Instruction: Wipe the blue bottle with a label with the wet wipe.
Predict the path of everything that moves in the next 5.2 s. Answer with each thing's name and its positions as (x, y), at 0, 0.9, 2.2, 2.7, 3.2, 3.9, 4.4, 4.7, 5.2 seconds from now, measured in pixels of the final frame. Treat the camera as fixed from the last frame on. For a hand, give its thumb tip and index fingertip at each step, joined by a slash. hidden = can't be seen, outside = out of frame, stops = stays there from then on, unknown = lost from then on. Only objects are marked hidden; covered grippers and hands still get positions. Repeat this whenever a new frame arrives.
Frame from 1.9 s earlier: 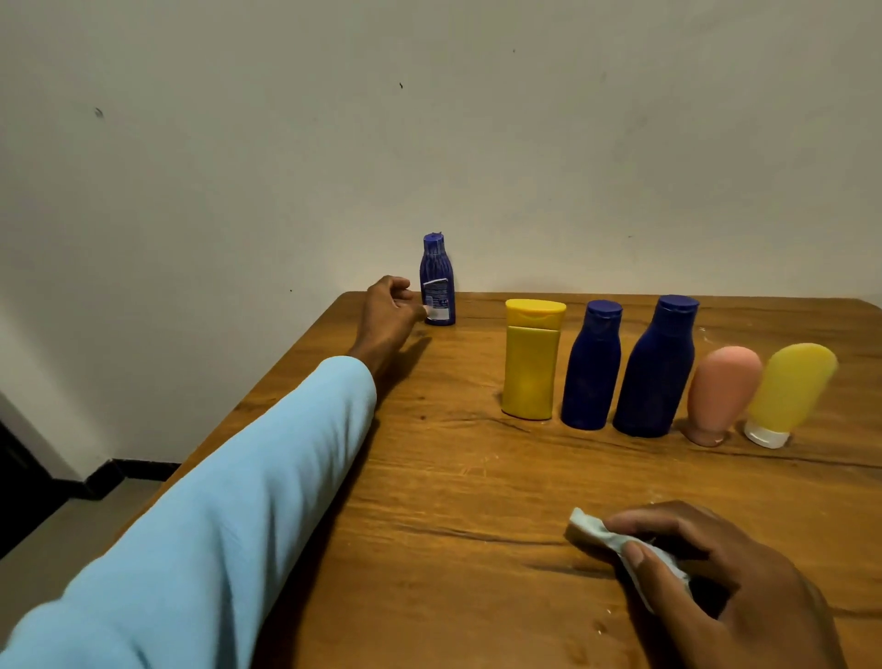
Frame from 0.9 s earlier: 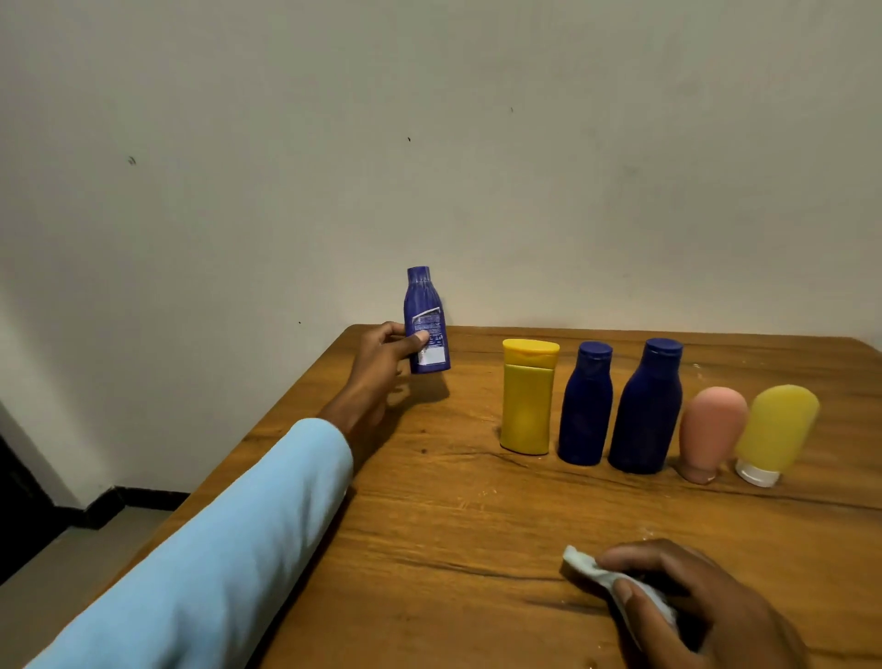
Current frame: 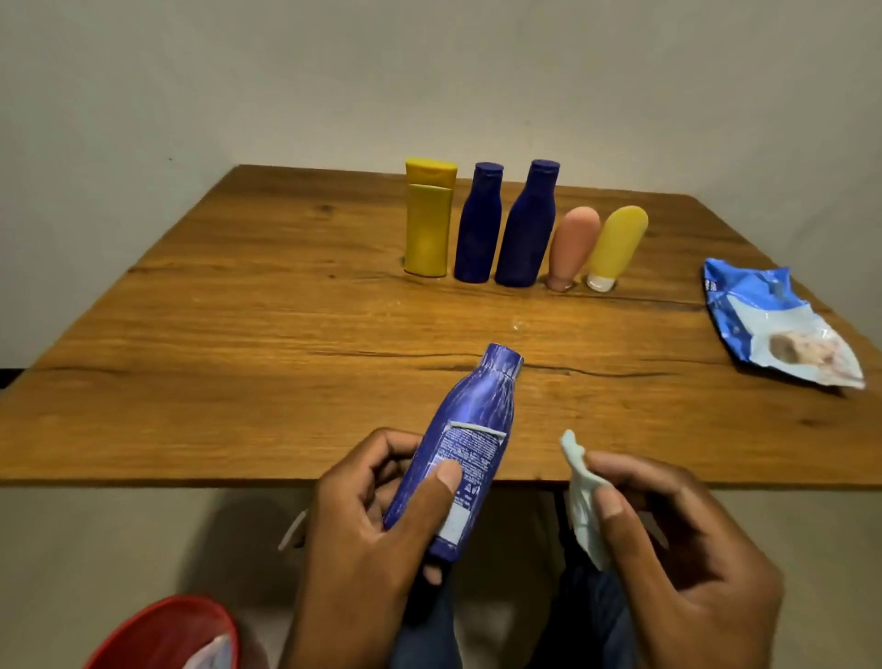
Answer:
blue bottle with a label: (459, 448) (445, 480) (442, 469) (438, 472) (437, 469) (427, 486) (449, 482) (444, 483) (437, 485)
white wet wipe: (583, 494) (513, 401) (554, 415) (497, 441) (472, 442) (422, 454) (517, 419) (518, 426) (521, 437)
left hand: (459, 477)/(454, 469) (466, 531)/(443, 473) (425, 509)/(433, 489) (427, 514)/(433, 488) (430, 518)/(434, 482) (454, 532)/(443, 469) (469, 528)/(435, 475) unknown
right hand: (598, 493)/(592, 476) (537, 423)/(518, 398) (577, 452)/(566, 422) (531, 465)/(521, 441) (502, 471)/(492, 444) (447, 484)/(430, 459) (539, 456)/(530, 421) unknown

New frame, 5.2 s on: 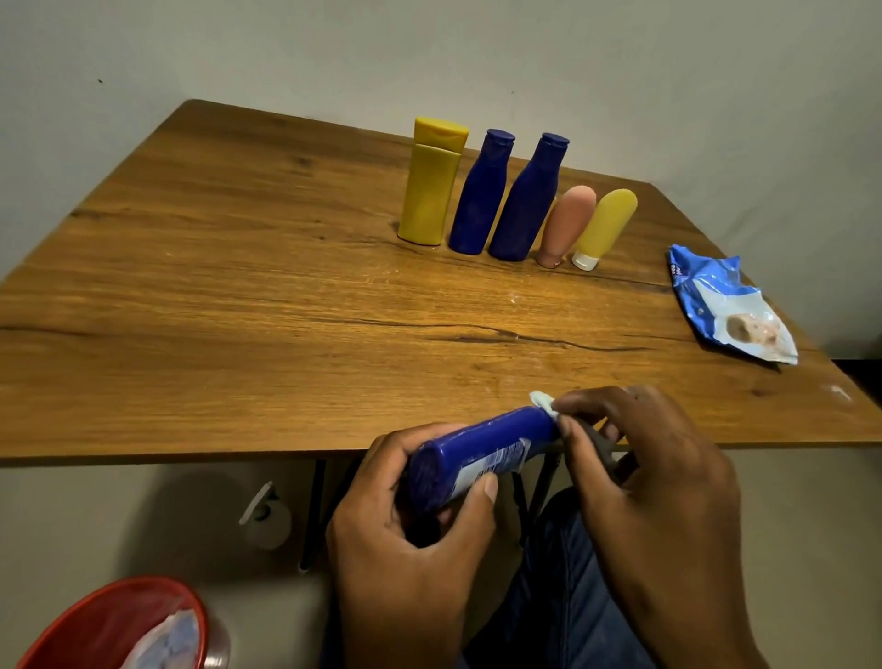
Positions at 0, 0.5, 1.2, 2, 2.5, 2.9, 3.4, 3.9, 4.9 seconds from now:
blue bottle with a label: (480, 452) (470, 457) (468, 442) (472, 460) (486, 499) (479, 501) (495, 461) (504, 448) (513, 446)
white wet wipe: (546, 406) (500, 415) (489, 432) (494, 404) (498, 388) (478, 432) (505, 409) (537, 388) (572, 398)
left hand: (502, 488)/(469, 433) (501, 482)/(472, 433) (505, 463)/(457, 427) (474, 471)/(435, 415) (485, 473)/(442, 405) (489, 473)/(445, 420) (488, 507)/(458, 407) (510, 508)/(479, 428) (536, 530)/(509, 424)
right hand: (565, 435)/(561, 403) (529, 438)/(519, 419) (512, 458)/(503, 440) (514, 424)/(508, 418) (526, 411)/(522, 395) (512, 461)/(501, 444) (530, 441)/(523, 422) (567, 408)/(556, 389) (595, 435)/(586, 409)

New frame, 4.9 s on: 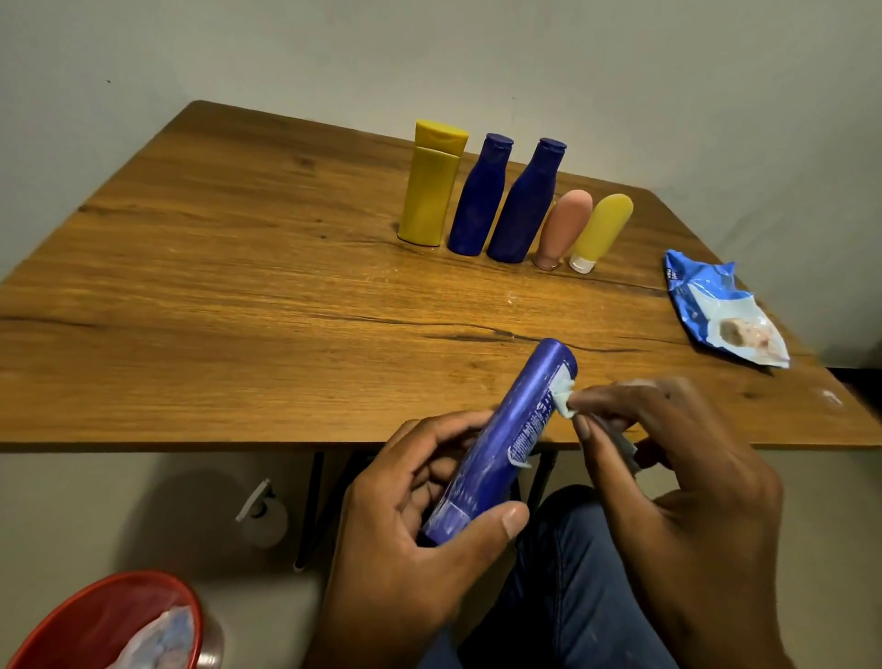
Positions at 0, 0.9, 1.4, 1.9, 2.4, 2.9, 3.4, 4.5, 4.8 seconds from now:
blue bottle with a label: (504, 437) (487, 439) (476, 442) (477, 432) (477, 445) (454, 463) (424, 469) (470, 449) (475, 435)
white wet wipe: (564, 393) (562, 406) (508, 412) (457, 428) (528, 407) (472, 446) (433, 444) (534, 420) (472, 429)
left hand: (526, 519)/(501, 416) (497, 489)/(466, 429) (504, 490)/(463, 427) (488, 484)/(464, 429) (492, 474)/(467, 424) (500, 494)/(485, 434) (470, 493)/(474, 446) (488, 481)/(470, 416) (479, 485)/(459, 404)
right hand: (585, 430)/(577, 404) (578, 417)/(575, 395) (539, 439)/(528, 424) (486, 455)/(472, 437) (554, 440)/(547, 414) (507, 468)/(493, 453) (459, 482)/(450, 458) (552, 443)/(544, 427) (497, 464)/(490, 447)

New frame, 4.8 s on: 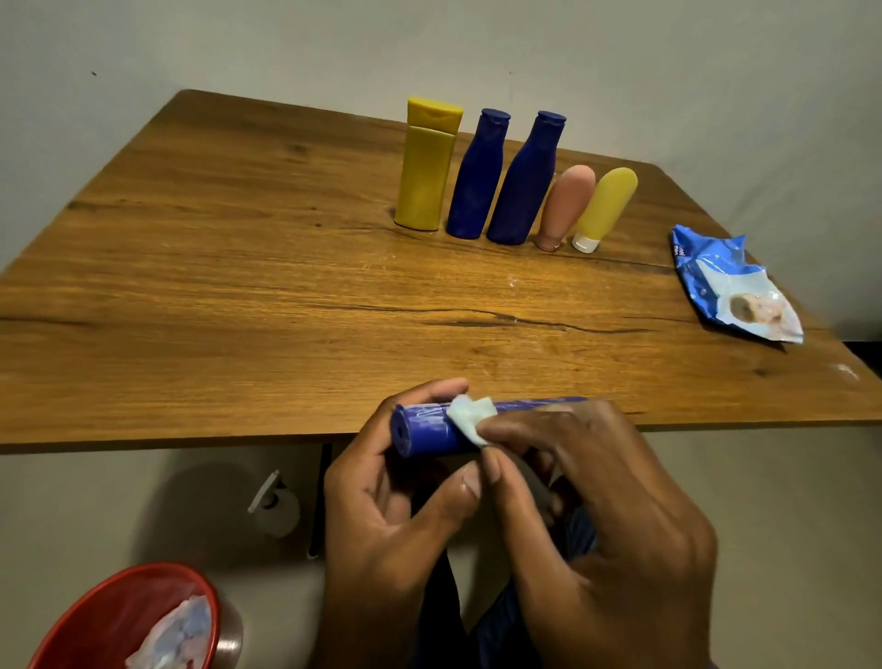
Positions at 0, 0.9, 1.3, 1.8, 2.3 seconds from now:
blue bottle with a label: (475, 422) (504, 411) stops
white wet wipe: (471, 417) (562, 395) (461, 422) (572, 379) (475, 411)
right hand: (499, 452)/(491, 434) (573, 422)/(571, 410) (497, 452)/(488, 432) (586, 400)/(585, 374) (507, 437)/(502, 419)

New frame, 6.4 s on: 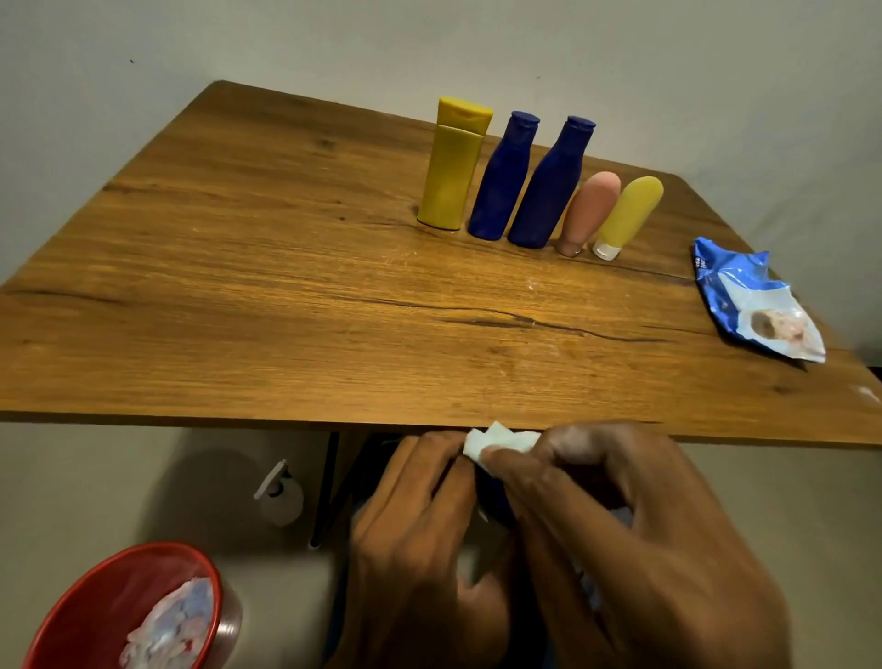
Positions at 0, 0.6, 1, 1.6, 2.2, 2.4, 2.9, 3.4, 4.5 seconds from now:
blue bottle with a label: (493, 494) (510, 457) (520, 434) (540, 422) (541, 420) (537, 423) (545, 424) (545, 415) (530, 417)
white wet wipe: (496, 443) (548, 441) (577, 440) (558, 439) (525, 446) (544, 434) (529, 451) (511, 433) (614, 402)

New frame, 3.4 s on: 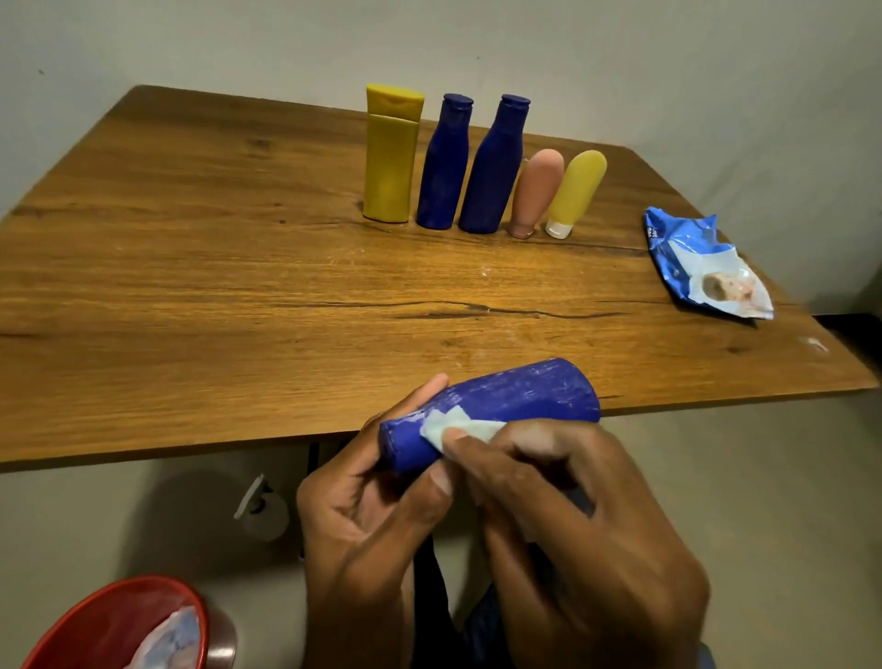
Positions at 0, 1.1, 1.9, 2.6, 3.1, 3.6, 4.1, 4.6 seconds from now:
blue bottle with a label: (493, 406) (477, 410) stops
white wet wipe: (455, 429) (562, 383) (557, 380) (573, 375) (487, 415) (437, 430) (495, 405) (528, 392)
left hand: (452, 477)/(436, 387) (458, 476)/(421, 380) (469, 483)/(427, 381) (444, 484)/(416, 378) (451, 484)/(423, 381) (464, 480)/(427, 377) (479, 484)/(425, 372) (473, 488)/(421, 373)
right hand: (493, 462)/(463, 436) (594, 412)/(583, 375) (586, 407)/(572, 369) (601, 402)/(587, 366) (526, 447)/(497, 412) (469, 467)/(434, 443) (533, 436)/(504, 406) (562, 421)/(544, 385)

